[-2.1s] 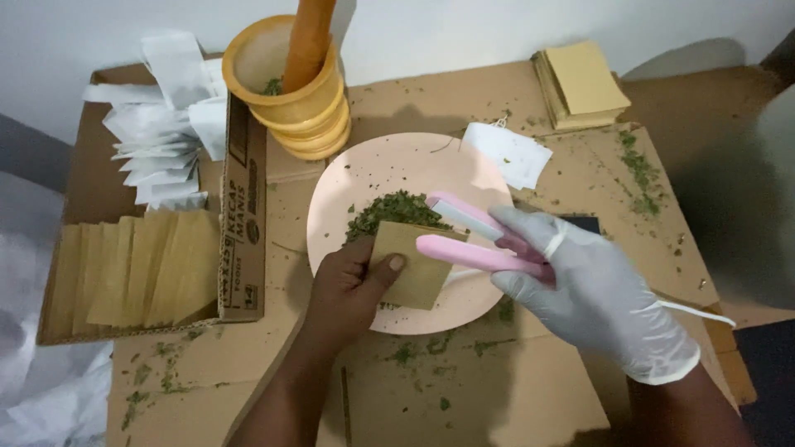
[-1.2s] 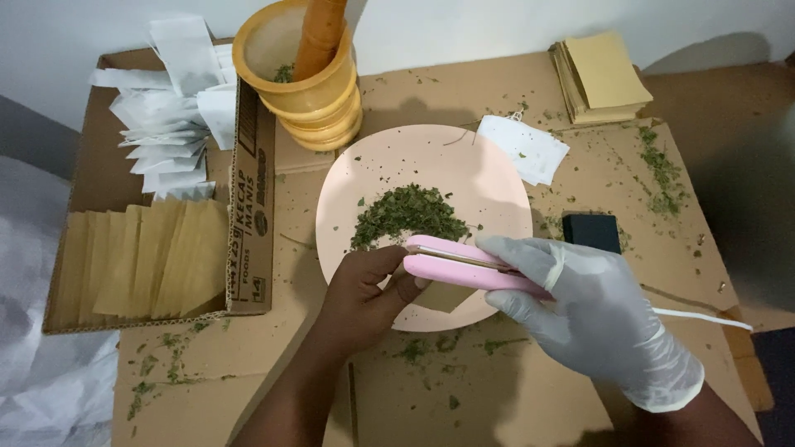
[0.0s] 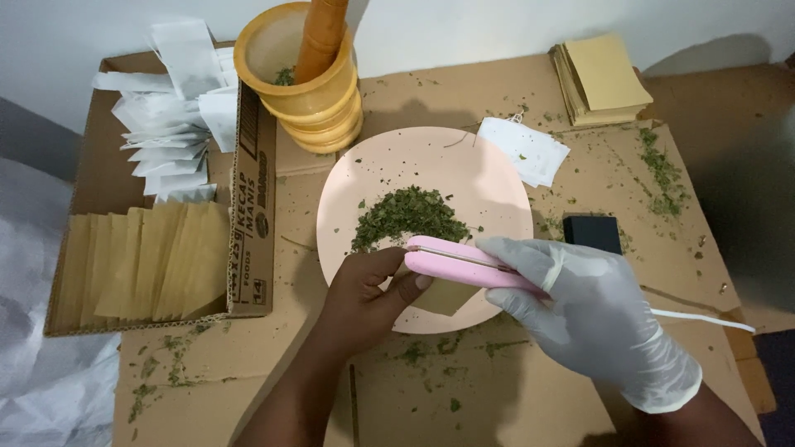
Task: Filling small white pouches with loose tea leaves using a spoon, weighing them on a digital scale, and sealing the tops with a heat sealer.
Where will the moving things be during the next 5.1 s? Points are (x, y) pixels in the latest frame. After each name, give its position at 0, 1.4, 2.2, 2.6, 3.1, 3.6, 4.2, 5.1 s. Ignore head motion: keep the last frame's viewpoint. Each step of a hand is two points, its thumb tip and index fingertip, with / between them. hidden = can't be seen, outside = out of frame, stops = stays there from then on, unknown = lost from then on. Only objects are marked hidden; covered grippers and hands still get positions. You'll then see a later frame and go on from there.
left hand: (427, 274)/(430, 279) (430, 283)/(435, 250) (430, 280)/(434, 253) (431, 282)/(433, 260) (430, 283)/(434, 263) (427, 282)/(430, 264) (430, 283)/(427, 270) (427, 282)/(430, 263)

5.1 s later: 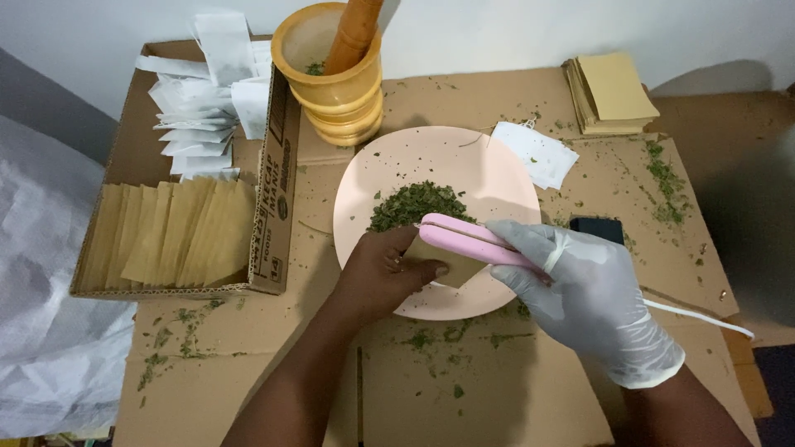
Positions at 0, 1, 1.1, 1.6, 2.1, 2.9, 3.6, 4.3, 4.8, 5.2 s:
left hand: (440, 267)/(444, 250) (444, 270)/(416, 270) (443, 267)/(436, 263) (443, 268)/(436, 260) (442, 269)/(442, 255) stops

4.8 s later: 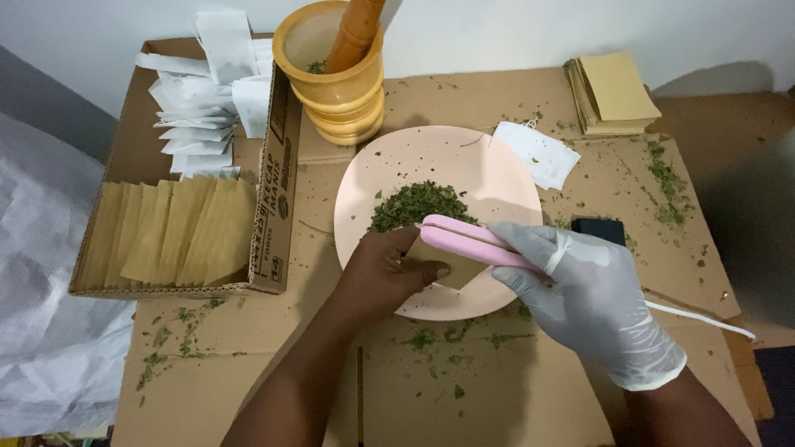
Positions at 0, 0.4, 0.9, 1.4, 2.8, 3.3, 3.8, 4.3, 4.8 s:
pink heat sealer: (501, 251) (500, 251) (500, 251) (501, 250) (658, 158) (659, 182) (624, 189) stops
brown paper pouch: (452, 263) (452, 263) (452, 263) (452, 264) (442, 251) (419, 237) (416, 222) (423, 231) (439, 250)
left hand: (443, 269)/(443, 254) (442, 269)/(444, 255) (444, 270)/(448, 255) (442, 268)/(446, 253) (440, 262)/(438, 235) (417, 245)/(413, 222) (420, 230)/(416, 203) (431, 230)/(417, 213) (398, 228)/(395, 201)
right hand: (497, 268)/(499, 224) (498, 270)/(499, 224) (497, 269)/(500, 225) (498, 268)/(501, 224) (648, 182)/(653, 141) (658, 203)/(668, 208) (637, 182)/(664, 144) (454, 259)/(452, 229) (484, 240)/(478, 215)

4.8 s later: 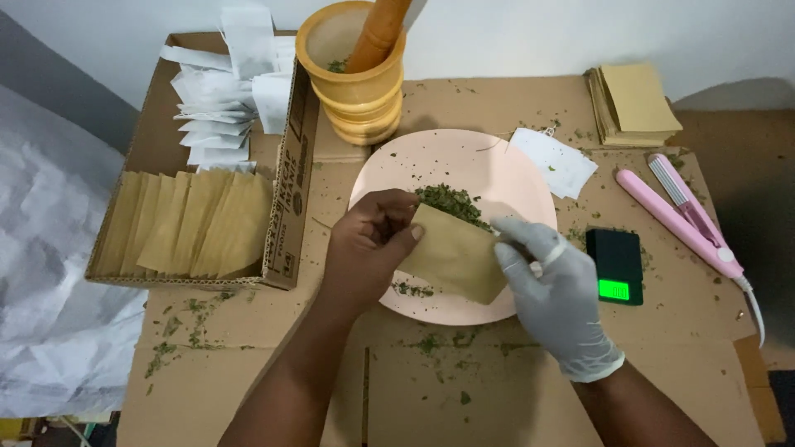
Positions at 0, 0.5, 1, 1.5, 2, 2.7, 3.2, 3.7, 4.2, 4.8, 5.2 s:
brown paper pouch: (455, 253) (458, 258) (389, 177) (200, 183) (242, 209) (264, 241) (257, 237) (268, 243) hidden hidden hidden
left hand: (415, 229)/(413, 201) (422, 234)/(424, 217) (340, 198)/(328, 187) (157, 225)/(156, 226) (219, 243)/(207, 256) (255, 210)/(272, 165) (256, 184)/(254, 175) (243, 210)/(274, 183) (256, 209)/(275, 180) (262, 209)/(277, 178) (264, 202)/(275, 182)
right hand: (501, 245)/(496, 219) (501, 238)/(498, 217) (515, 229)/(524, 195) (508, 233)/(512, 199) stops

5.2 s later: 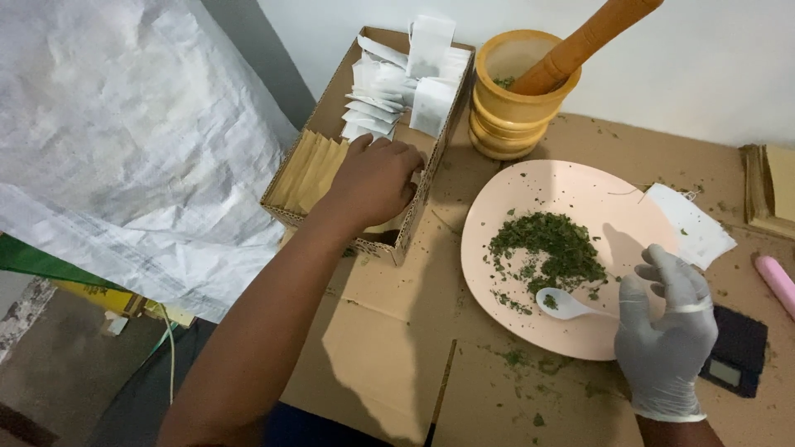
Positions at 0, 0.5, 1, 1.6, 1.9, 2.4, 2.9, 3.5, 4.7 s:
white tea pouch: hidden hidden hidden hidden hidden hidden (375, 138) (502, 118) (584, 260)
left hand: (405, 184)/(417, 170) (411, 178)/(421, 160) (363, 113)/(374, 105) (351, 125)/(364, 134) (350, 140)/(363, 138) (347, 130)/(356, 132) (354, 114)/(368, 127) (480, 98)/(506, 110) (567, 250)/(570, 252)
right hand: (635, 279)/(651, 251) (640, 281)/(653, 251) (602, 289)/(615, 260) (495, 211)/(496, 176) (497, 215)/(499, 182) (500, 219)/(503, 187) (499, 211)/(501, 181) (554, 181)/(554, 140) (651, 295)/(706, 252)

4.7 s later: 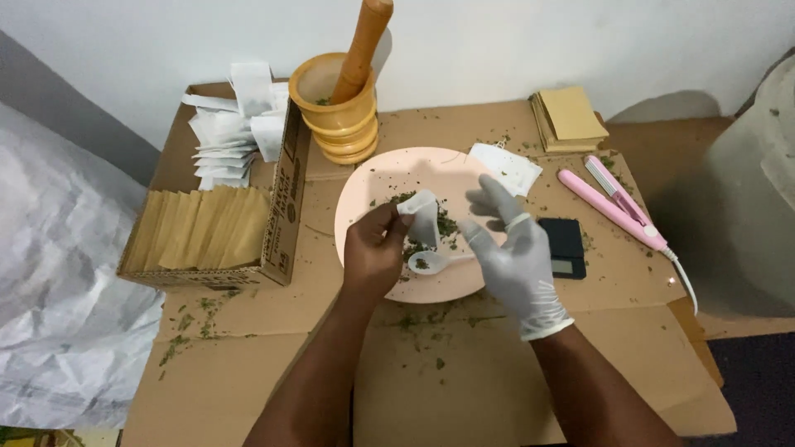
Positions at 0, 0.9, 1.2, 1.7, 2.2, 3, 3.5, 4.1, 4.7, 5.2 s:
white tea pouch: (421, 219) (419, 224) (427, 229) (426, 231) (410, 224) stops
left hand: (405, 216)/(410, 216) (409, 223)/(408, 217) (415, 226)/(416, 219) (426, 228)/(422, 229) (405, 229)/(400, 220) stops
right hand: (458, 224)/(482, 179) (435, 240)/(447, 195) (439, 241)/(447, 201) (448, 237)/(455, 197) (591, 251)/(575, 219) (596, 263)/(578, 234) (608, 248)/(601, 217) (607, 248)/(606, 238) stops

